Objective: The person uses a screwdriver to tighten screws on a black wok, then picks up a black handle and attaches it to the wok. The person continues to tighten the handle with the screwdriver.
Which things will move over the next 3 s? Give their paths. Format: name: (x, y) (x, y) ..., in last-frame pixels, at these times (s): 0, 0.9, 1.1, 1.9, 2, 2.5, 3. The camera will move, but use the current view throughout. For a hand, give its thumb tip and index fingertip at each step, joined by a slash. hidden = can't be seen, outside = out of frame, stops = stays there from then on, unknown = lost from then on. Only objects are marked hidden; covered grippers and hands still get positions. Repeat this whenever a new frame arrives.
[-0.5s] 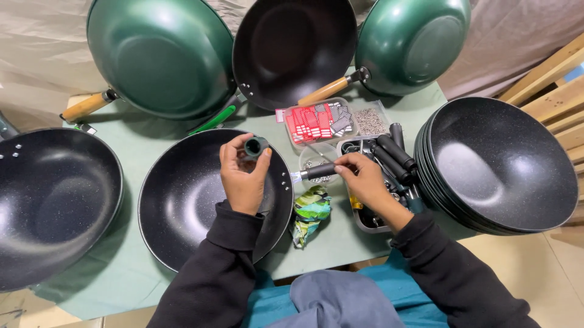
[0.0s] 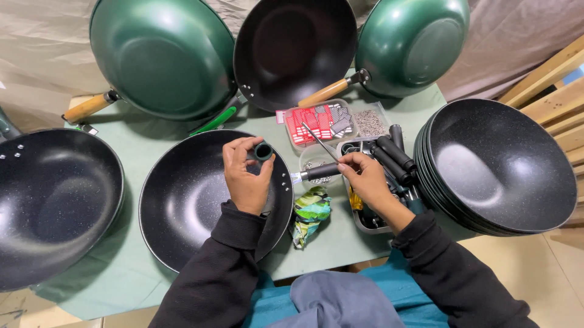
long metal eye bolt: (324, 147) (336, 141) (336, 144) (325, 159) (326, 159) (333, 155) (343, 156)
dark green handle end cap: (262, 151) (291, 186) (295, 189) hidden hidden hidden hidden
left hand: (273, 155)/(260, 140) (311, 181)/(311, 173) (314, 184)/(312, 179) (289, 167)/(292, 159) (288, 165)/(288, 157) (292, 165)/(291, 160) (300, 175)/(299, 176)
right hand: (341, 166)/(340, 162) (326, 171)/(324, 165) (319, 177)/(318, 168) (364, 146)/(366, 137) (365, 146)/(367, 137) (362, 146)/(369, 131) (322, 165)/(326, 155)

